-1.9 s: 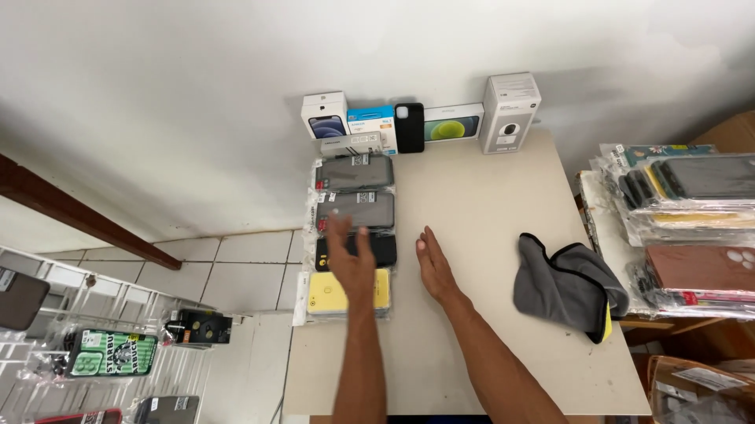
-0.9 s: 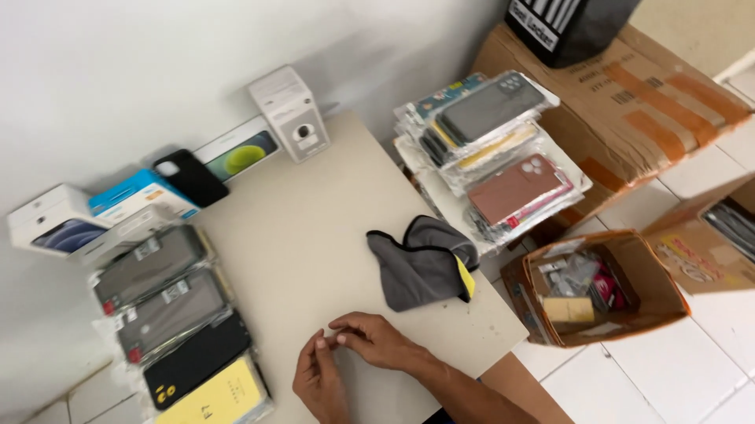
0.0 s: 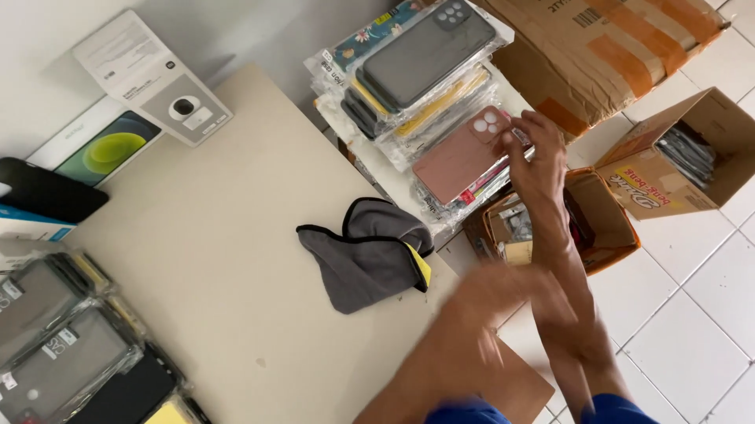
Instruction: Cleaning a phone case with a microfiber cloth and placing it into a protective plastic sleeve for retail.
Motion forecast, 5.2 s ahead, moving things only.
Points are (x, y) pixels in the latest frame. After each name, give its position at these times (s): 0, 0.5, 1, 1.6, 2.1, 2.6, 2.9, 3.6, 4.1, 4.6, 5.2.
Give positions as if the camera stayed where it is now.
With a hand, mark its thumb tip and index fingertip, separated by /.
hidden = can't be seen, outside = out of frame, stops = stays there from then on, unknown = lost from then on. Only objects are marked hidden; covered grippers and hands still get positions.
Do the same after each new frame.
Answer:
brown phone case: (464, 154) (459, 154) (441, 173) (259, 289) (244, 287) stops
white foam insert: hidden hidden hidden (251, 297) (234, 297) (233, 307) (236, 305) (238, 309) (233, 310) (236, 305) (237, 302)
clear plastic sleeve: (464, 154) (459, 154) (441, 173) (260, 291) (246, 289) stops
left hand: (507, 360)/(561, 313) (469, 204)/(414, 171) (453, 224)/(382, 198) (212, 352)/(216, 318) (272, 338)/(262, 335) (266, 338)/(267, 340) (270, 336)/(268, 338) (264, 334)/(265, 333) (265, 343)/(267, 339) stops
right hand: (508, 136)/(512, 119) (488, 131)/(500, 119) (473, 156)/(493, 134) (286, 309)/(277, 312) (276, 339)/(262, 338) (267, 320)/(264, 312) (267, 324)/(266, 299) (265, 327)/(263, 299) (266, 332)/(263, 306) (270, 323)/(266, 303) (270, 313)/(267, 303)

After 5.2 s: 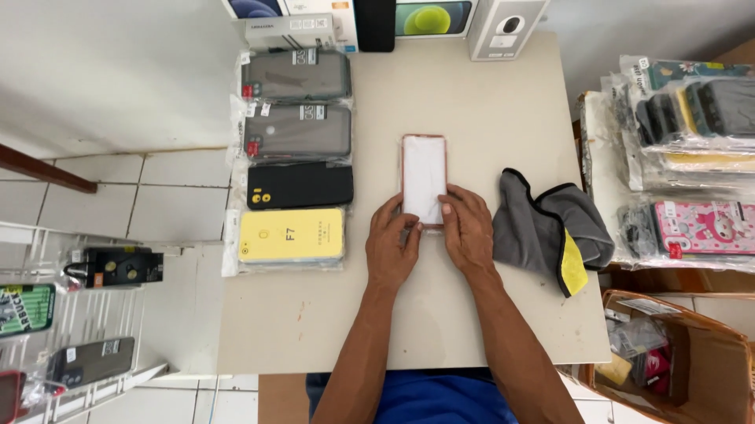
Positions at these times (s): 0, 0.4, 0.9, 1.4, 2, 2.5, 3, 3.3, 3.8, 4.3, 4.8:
brown phone case: (425, 180) (424, 179) (423, 177) (424, 176) (420, 174) (421, 183) (424, 177) (427, 175) (425, 173) (428, 173) (419, 154)
white foam insert: (425, 179) (424, 178) (423, 177) (424, 176) (420, 174) (421, 183) (425, 176) (427, 174) (425, 172) (428, 172) (419, 153)
clear plastic sleeve: (425, 183) (424, 182) (423, 179) (423, 180) (420, 177) (417, 184) (421, 173) (425, 171) (423, 169) (426, 169) (419, 152)
left hand: (419, 225)/(417, 222) (419, 224)/(418, 221) (418, 223)/(418, 220) (411, 224)/(414, 216) (439, 235)/(428, 226) (416, 224)/(407, 205) (430, 200)/(419, 178) (427, 195)/(422, 178) (418, 191)/(421, 178) (438, 221)/(425, 179) (422, 203)/(424, 186)
right hand: (447, 206)/(440, 199) (445, 205)/(438, 198) (435, 210)/(435, 201) (429, 221)/(432, 213) (440, 151)/(437, 130) (457, 196)/(466, 182) (436, 232)/(431, 224) (445, 212)/(443, 197) (449, 218)/(447, 221) (439, 236)/(439, 222) (445, 212)/(456, 191)

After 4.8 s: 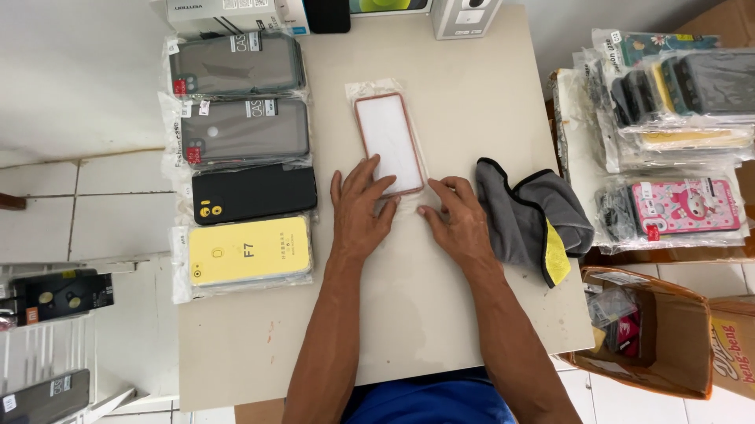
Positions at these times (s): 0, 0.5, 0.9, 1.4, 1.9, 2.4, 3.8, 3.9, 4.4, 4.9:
brown phone case: (388, 145) (392, 142) (396, 145) (399, 157) (409, 183) (464, 246) (417, 127) (423, 132) (418, 138) (418, 137)
white foam insert: (388, 144) (405, 138) (402, 143) (412, 156) (412, 198) (465, 305) (438, 88) (448, 94) (455, 98) (484, 89)
clear plastic sleeve: (388, 143) (391, 140) (393, 140) (394, 144) (393, 125) (396, 143) (376, 113) stops
left hand: (396, 199)/(396, 180) (394, 189)/(394, 184) (404, 188)/(393, 168) (400, 146)/(378, 119) (389, 130)/(369, 115) (391, 148)/(380, 129) (397, 149)/(394, 139) (397, 150)/(396, 141) (387, 151)/(395, 148) (391, 144)/(410, 146)
right hand: (421, 207)/(430, 184) (424, 189)/(423, 185) (417, 200)/(405, 191) (411, 204)/(404, 203) (417, 235)/(420, 236) (522, 290)/(525, 298) (425, 168)/(435, 162) (436, 162)/(450, 151) (446, 156)/(451, 145) (438, 161)/(441, 124)

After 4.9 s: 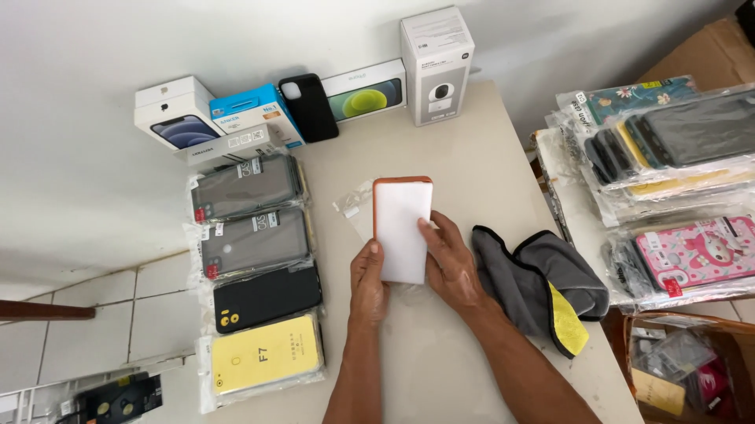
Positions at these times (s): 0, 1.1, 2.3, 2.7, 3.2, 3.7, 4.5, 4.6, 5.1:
brown phone case: (402, 228) (404, 236) (332, 224) (371, 223) (432, 249) (443, 247) (439, 257) stops
white foam insert: (402, 232) (470, 215) (342, 245) stops
clear plastic sleeve: (359, 212) (359, 212) (392, 224) (365, 232) stops
left hand: (377, 239)/(397, 236) (390, 242)/(395, 234) (320, 241)/(326, 235) (358, 240)/(357, 231) (419, 266)/(402, 235) (449, 279)/(434, 244) (451, 305)/(438, 303) stops
right hand: (426, 246)/(419, 215) (476, 227)/(454, 223) (408, 257)/(417, 230) (444, 230)/(437, 205) (478, 253)/(497, 231) (449, 234)/(448, 229) (450, 226)/(445, 222) (445, 221)/(440, 215) (444, 228)/(429, 223)

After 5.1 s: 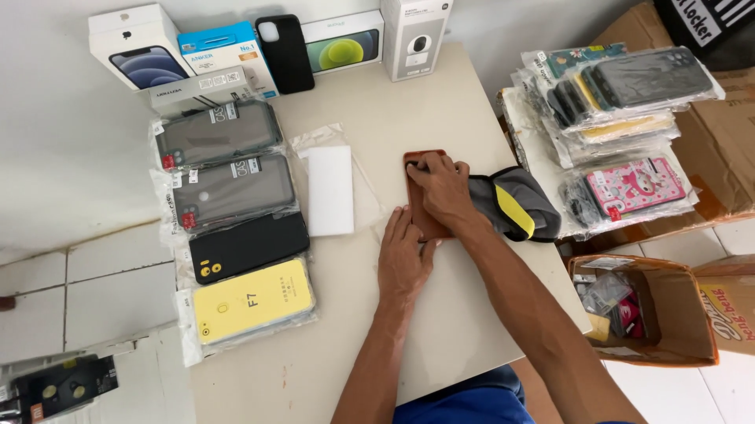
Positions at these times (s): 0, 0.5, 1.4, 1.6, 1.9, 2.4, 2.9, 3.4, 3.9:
gray and yellow microfiber cloth: (511, 204) (516, 223) (512, 206) (508, 204) (505, 203) (510, 209) (519, 218) (518, 208) (514, 201)
right hand: (424, 175)/(409, 173) (436, 241)/(431, 231) (424, 165)/(426, 165) (406, 169)/(409, 175) (406, 163)/(406, 164) (415, 187)/(401, 189) (451, 226)/(450, 230) (438, 169)/(437, 175) (415, 164)/(415, 174)

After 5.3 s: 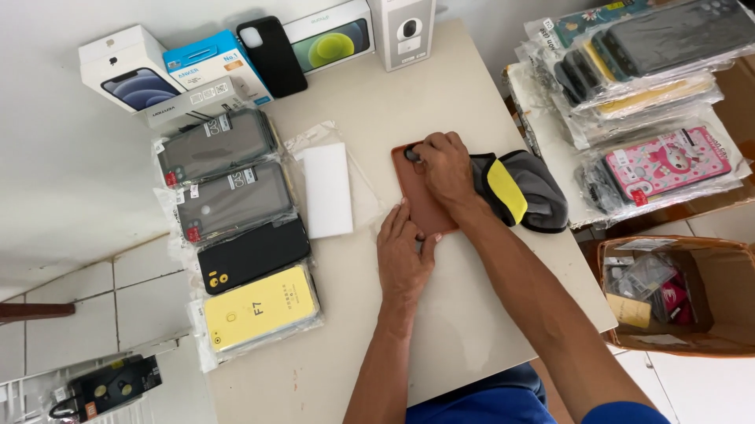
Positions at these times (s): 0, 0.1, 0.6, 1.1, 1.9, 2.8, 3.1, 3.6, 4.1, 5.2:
brown phone case: (423, 191) (423, 190) (423, 184) (423, 190) (432, 188) (415, 191) (418, 193) (410, 189) stops
white foam insert: (328, 191) (328, 191) (328, 191) (328, 191) (322, 178) (423, 183) (423, 187) (410, 189) stops
gray and yellow microfiber cloth: (518, 191) (519, 190) (527, 210) (532, 201) (522, 204) stops
left hand: (437, 233)/(424, 239) (437, 233)/(424, 239) (436, 234)/(420, 239) (435, 235)/(419, 236) (416, 227)/(410, 223) (438, 233)/(413, 211) (438, 236)/(410, 208) (430, 235)/(404, 209) (429, 235)/(415, 221) (420, 255)/(421, 255)
right hand: (420, 147)/(415, 155) (421, 156)/(415, 164) (434, 218)/(431, 231) (487, 162)/(474, 158) (336, 192)/(349, 147) (446, 183)/(450, 168) (446, 189)/(447, 175) (428, 195)/(431, 184) (427, 195)/(423, 187) (420, 200)/(419, 198)

